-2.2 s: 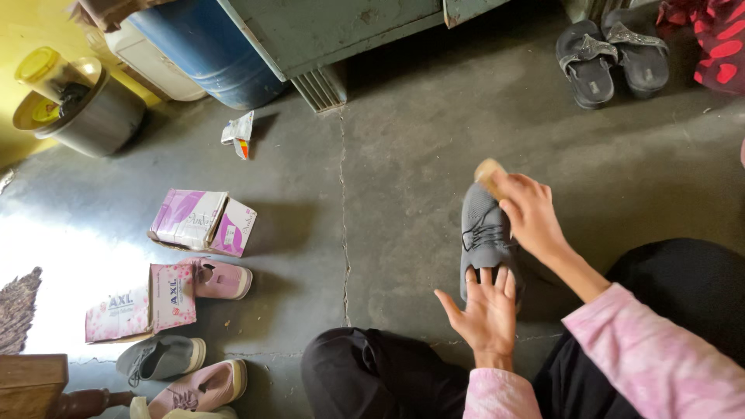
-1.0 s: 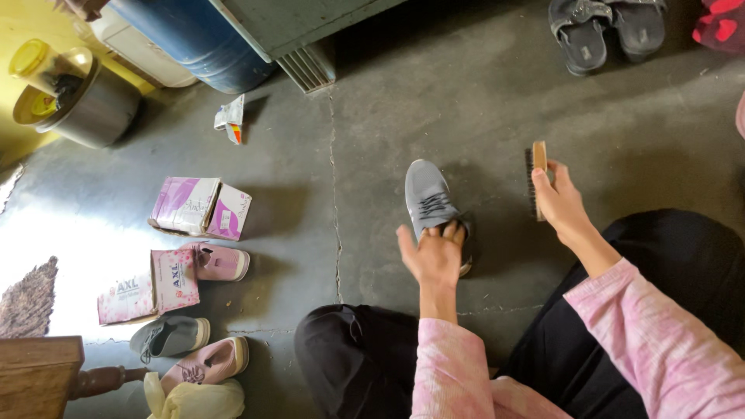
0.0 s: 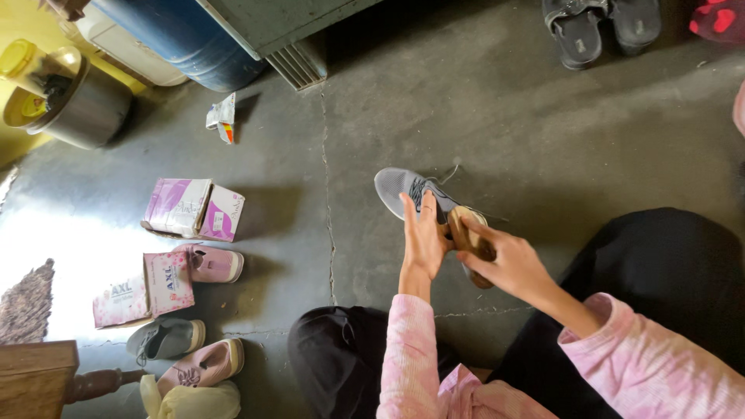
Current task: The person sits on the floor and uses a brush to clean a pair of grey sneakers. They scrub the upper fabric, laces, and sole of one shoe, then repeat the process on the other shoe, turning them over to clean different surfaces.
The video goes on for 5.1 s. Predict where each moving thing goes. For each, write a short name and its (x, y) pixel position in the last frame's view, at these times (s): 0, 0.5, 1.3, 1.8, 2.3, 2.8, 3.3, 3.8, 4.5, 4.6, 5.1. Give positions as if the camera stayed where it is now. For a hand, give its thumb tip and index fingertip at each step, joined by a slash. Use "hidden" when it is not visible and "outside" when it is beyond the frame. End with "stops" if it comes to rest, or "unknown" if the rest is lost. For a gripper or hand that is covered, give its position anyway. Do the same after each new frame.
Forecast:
grey lace-up sneaker: (432, 205) (430, 202) (424, 186) (456, 237) (460, 245) (468, 241) (479, 237) (476, 234) (475, 243) (475, 243) (478, 233)
wooden shoe brush: (468, 246) (463, 213) (512, 174) (532, 169) (532, 183) (532, 183) (532, 183) (512, 167) (478, 213) (483, 210) (497, 202)
left hand: (404, 196)/(438, 187) (403, 199)/(442, 187) (368, 196)/(418, 171) (467, 257)/(457, 244) (457, 245)/(452, 232) (463, 230)/(463, 228) (477, 209)/(474, 205) (450, 198)/(443, 199) (487, 134)/(482, 128) (456, 167)/(452, 149) (492, 220)/(482, 209)
right hand: (461, 255)/(468, 214) (455, 229)/(462, 214) (512, 169)/(527, 149) (521, 182)/(552, 151) (481, 237)/(491, 273) (488, 222)/(481, 220) (512, 202)/(500, 182) (516, 175)/(516, 160) (468, 226)/(475, 198) (469, 218)/(477, 197) (492, 189)/(515, 214)

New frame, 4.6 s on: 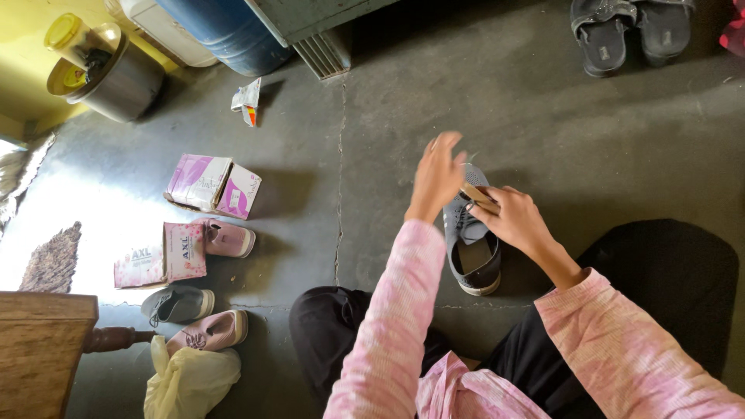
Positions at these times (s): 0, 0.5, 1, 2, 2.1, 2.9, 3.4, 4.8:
grey lace-up sneaker: (471, 229) (475, 221) (478, 226) (472, 211) (473, 211) (491, 222) (477, 219) (461, 224)
wooden shoe brush: (482, 199) (496, 192) (506, 192) (507, 208) (510, 208) (523, 201) (567, 173) (466, 202)
left hand: (459, 156)/(456, 138) (491, 210)/(482, 199) (484, 168)/(479, 166) (491, 219)/(476, 202) (491, 219)/(479, 203) (495, 217)/(497, 210) (478, 218)/(475, 213) (466, 236)/(468, 232)
right hand: (467, 206)/(478, 187) (491, 179)/(513, 204) (484, 209)/(505, 194) (504, 184)/(498, 209) (507, 182)/(500, 206) (526, 175)/(517, 195) (583, 152)/(557, 160) (477, 218)/(463, 208)

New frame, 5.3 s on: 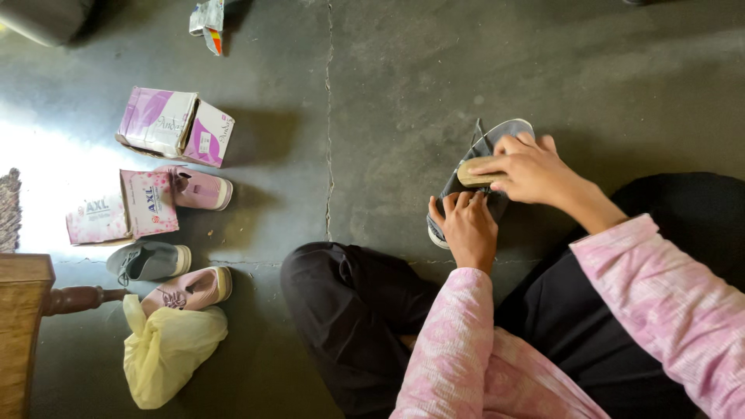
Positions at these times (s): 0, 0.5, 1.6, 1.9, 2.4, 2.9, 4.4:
grey lace-up sneaker: (481, 184) (480, 181) (484, 176) (482, 162) (490, 177) (487, 174) (478, 178)
wooden shoe brush: (489, 170) (524, 96) (505, 118) (564, 94) (584, 125) stops
left hand: (481, 199)/(482, 193) (481, 195)/(480, 192) (503, 185)/(499, 183) (475, 162)/(473, 164) (467, 134)/(476, 130) (453, 122)/(462, 118) (447, 144)/(450, 141)
right hand: (495, 190)/(477, 175) (517, 112)/(512, 87) (500, 136)/(489, 118) (552, 110)/(560, 79) (492, 178)/(488, 157) (489, 193)/(488, 168) (508, 145)/(505, 151)

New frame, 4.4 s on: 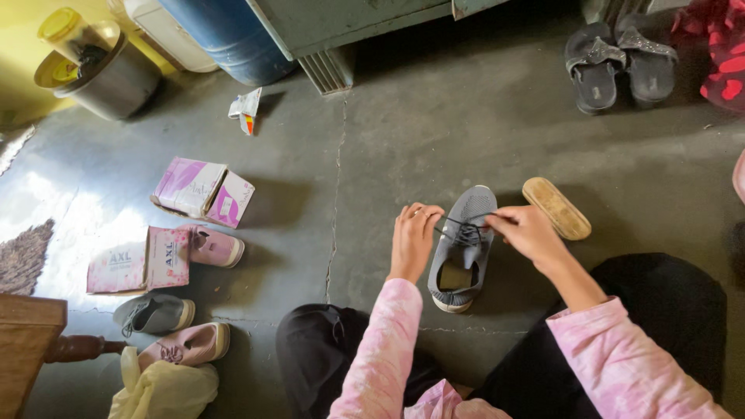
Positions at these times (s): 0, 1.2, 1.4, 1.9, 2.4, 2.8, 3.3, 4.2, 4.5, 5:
left hand: (436, 216)/(438, 214) (441, 252)/(446, 241) (434, 251)/(438, 236) (448, 244)/(439, 231) (451, 241)/(438, 230) (446, 252)/(438, 251) (404, 235)/(416, 231) (452, 233)/(450, 219) (453, 231)/(452, 220) (445, 233)/(443, 224)
right hand: (489, 220)/(487, 224) (473, 265)/(476, 230) (475, 251)/(475, 224) (476, 245)/(471, 221) (466, 240)/(467, 232) (484, 248)/(485, 234) (492, 195)/(488, 208) (467, 224)/(459, 220) (457, 227)/(456, 233) (463, 217)/(452, 223)

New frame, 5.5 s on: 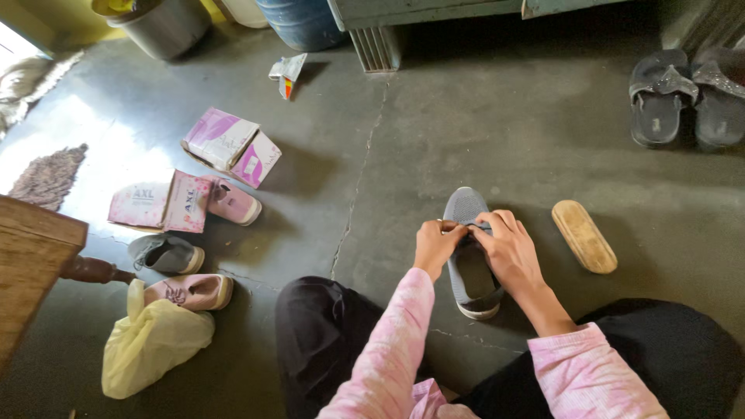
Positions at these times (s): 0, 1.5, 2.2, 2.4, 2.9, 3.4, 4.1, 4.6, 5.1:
left hand: (461, 229)/(458, 229) (451, 228)/(448, 237) (462, 224)/(463, 220) (486, 235)/(484, 232) (458, 224)/(450, 223) (466, 239)/(465, 231) (460, 238)/(462, 234) (455, 232)/(458, 227) (456, 232)/(456, 236)
right hand: (483, 242)/(474, 230) (507, 247)/(510, 243) (490, 249)/(494, 232) (485, 244)/(489, 233) (502, 255)/(502, 249) (500, 244)/(497, 238) (493, 252)/(494, 244) (513, 247)/(515, 248) (510, 234)/(499, 235)

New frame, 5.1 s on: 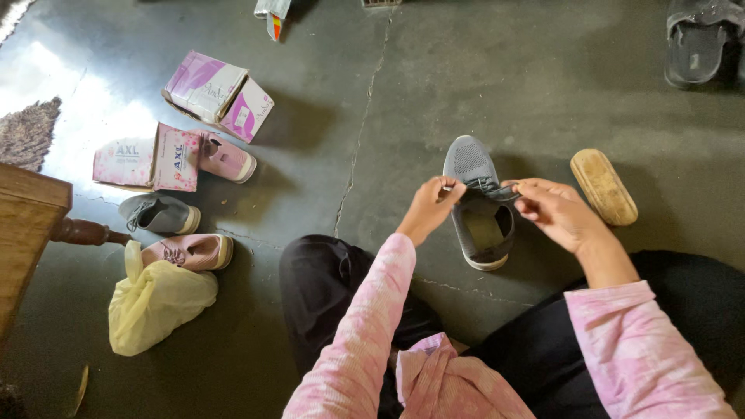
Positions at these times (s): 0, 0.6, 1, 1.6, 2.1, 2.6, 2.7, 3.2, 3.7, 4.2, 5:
grey lace-up sneaker: (478, 201) (470, 201) (468, 200) (472, 199) (475, 203) (489, 188) (494, 175) (526, 117) (589, 90) (584, 96) (584, 96)
wooden shoe brush: (604, 186) (604, 186) (604, 186) (604, 186) (604, 186) (604, 186) (604, 186) (590, 169) (582, 188) (573, 184) (573, 184)
left hand: (461, 187)/(461, 190) (438, 186)/(442, 187) (433, 186)/(438, 190) (439, 181)/(443, 187) (455, 210)/(432, 198) (475, 202)/(459, 183) (476, 188)/(465, 170) (526, 110)/(508, 95) (603, 77)/(594, 53) (557, 94)/(543, 73) (273, 179)/(253, 157)
right hand: (521, 187)/(509, 188) (511, 183)/(510, 185) (512, 185)/(512, 187) (524, 184)/(524, 186) (521, 182)/(529, 165) (517, 191)/(519, 181) (523, 180)/(529, 170) (575, 181)/(609, 144) (564, 187)/(603, 155) (572, 168)/(608, 134) (367, 191)/(355, 155)

